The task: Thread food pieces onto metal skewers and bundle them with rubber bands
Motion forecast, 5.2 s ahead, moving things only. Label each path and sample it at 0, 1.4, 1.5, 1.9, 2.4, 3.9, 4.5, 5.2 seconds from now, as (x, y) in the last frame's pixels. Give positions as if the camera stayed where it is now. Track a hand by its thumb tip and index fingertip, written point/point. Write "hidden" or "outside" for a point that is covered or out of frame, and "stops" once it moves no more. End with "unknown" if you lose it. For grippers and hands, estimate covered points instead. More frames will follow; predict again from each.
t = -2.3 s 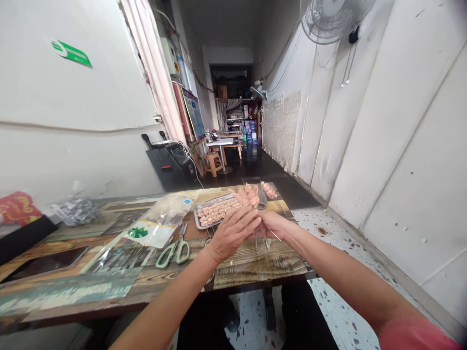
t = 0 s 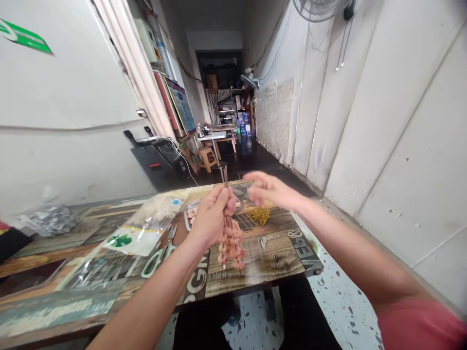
bundle of meat skewers: (231, 238) (214, 253) (216, 252) (201, 238) (193, 241) (181, 240) (180, 240) (176, 241)
yellow rubber band: hidden (246, 202) (246, 202) (249, 214) (264, 200) hidden (240, 196) (246, 207)
left hand: (233, 187)/(233, 198) (246, 203)/(243, 217) (247, 202)/(245, 215) (249, 201)/(250, 211) (250, 209)/(251, 220) (234, 200)/(242, 199) (236, 204)/(243, 200) (232, 198)/(239, 189)
right hand: (251, 194)/(245, 185) (248, 203)/(250, 206) (247, 203)/(249, 206) (250, 210)/(259, 224) (261, 211)/(268, 194) (254, 160)/(230, 181) (266, 159)/(246, 181) (236, 207)/(234, 210)

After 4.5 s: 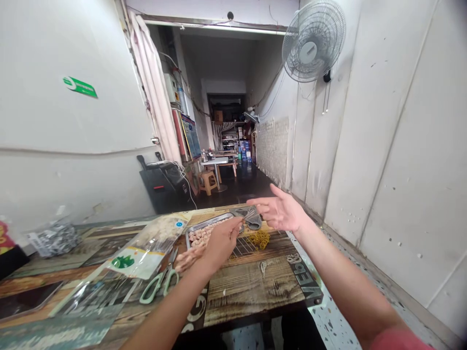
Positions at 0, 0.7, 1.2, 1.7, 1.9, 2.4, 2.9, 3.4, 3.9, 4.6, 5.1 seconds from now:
bundle of meat skewers: (191, 257) (188, 258) (176, 261) (168, 263) (164, 265) (162, 268) (156, 270) (182, 281) (206, 280) (194, 259) (211, 276)
yellow rubber band: (246, 218) (250, 227) (253, 233) (248, 238) (246, 238) (242, 236) (242, 241) (241, 241) (240, 236) (258, 229) hidden
left hand: (241, 225)/(247, 222) (237, 220)/(243, 212) (246, 240)/(254, 240) (240, 245)/(247, 244) (238, 246)/(245, 244) (236, 246)/(243, 242) (232, 251)/(241, 246) (233, 255)/(241, 251) (237, 234)/(241, 231) (253, 235)/(258, 237) (246, 230)/(252, 225)
right hand: (267, 188)/(251, 205) (243, 226)/(240, 229) (256, 225)/(255, 232) (254, 230)/(254, 235) (253, 230)/(252, 235) (247, 231)/(246, 235) (250, 233)/(249, 236) (248, 237)/(246, 236) (246, 241)/(250, 243) (262, 221)/(260, 226) (254, 260)/(244, 240)

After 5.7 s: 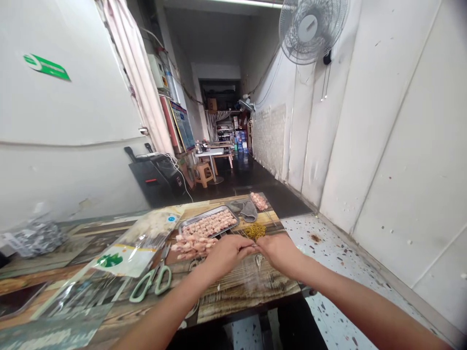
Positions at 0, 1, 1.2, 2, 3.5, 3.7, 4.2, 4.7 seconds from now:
bundle of meat skewers: (197, 246) (245, 204) (252, 194) (259, 196) (239, 223) (241, 223) (248, 217) (236, 213)
left hand: (255, 249)/(261, 248) (248, 261)/(258, 248) (234, 272)/(241, 263) (233, 270)/(242, 266) (260, 250)/(263, 248) (261, 251)/(264, 247) (263, 249)/(266, 244) (256, 233)/(256, 237)
right hand: (258, 248)/(261, 251) (283, 233)/(289, 244) (286, 225)/(293, 235) (293, 230)/(303, 241) (259, 245)/(255, 248) (259, 242)/(257, 249) (263, 242)/(261, 249) (269, 244)/(265, 245)

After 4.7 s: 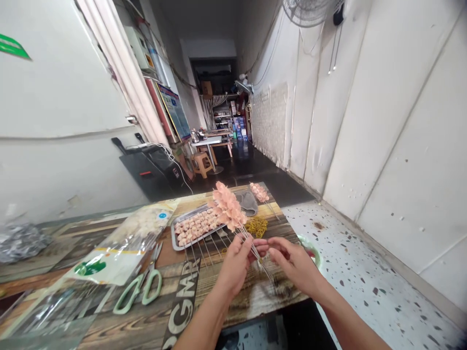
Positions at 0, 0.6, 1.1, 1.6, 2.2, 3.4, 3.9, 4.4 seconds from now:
bundle of meat skewers: (231, 211) (246, 207) (260, 188) (262, 189) (264, 190) hidden (258, 180) hidden
small bundle of meat skewers: (259, 193) (259, 193) (259, 193) (259, 193) (259, 193) hidden (269, 177) hidden
left hand: (255, 236)/(255, 239) (264, 241)/(265, 243) (236, 262)/(236, 248) (232, 272)/(240, 262) (238, 272)/(245, 273) (221, 237)/(222, 235) (243, 222)/(229, 216) (191, 229)/(192, 224)
right hand: (271, 248)/(267, 248) (261, 256)/(264, 271) (273, 208)/(271, 215) unknown

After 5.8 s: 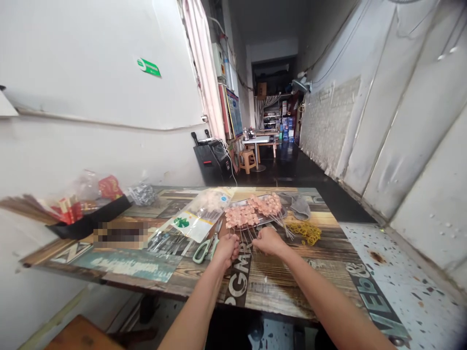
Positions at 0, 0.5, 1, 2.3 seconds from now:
bunch of loose meat skewers: (241, 215) (244, 210) (247, 207) (244, 212)
right hand: (257, 241)/(260, 247) (252, 234)/(258, 241) (253, 228)/(256, 235) (254, 230)/(256, 229)

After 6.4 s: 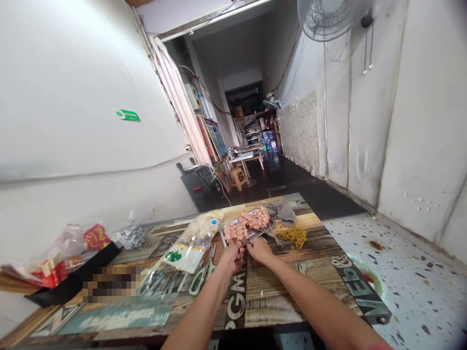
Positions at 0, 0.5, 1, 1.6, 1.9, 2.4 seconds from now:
bunch of loose meat skewers: (236, 232) (235, 233) (223, 212) (245, 225) (247, 222) (243, 221)
single meat skewer: hidden hidden hidden (272, 212) (264, 210) (246, 206)
left hand: (242, 240)/(243, 247) (216, 233)/(213, 234) (236, 231)/(232, 243) (261, 245)/(265, 249) unknown
right hand: (247, 247)/(249, 254) (250, 247)/(250, 253) (245, 233)/(244, 244) (266, 235)/(261, 237) (258, 242)/(257, 251) (252, 242)/(258, 254)

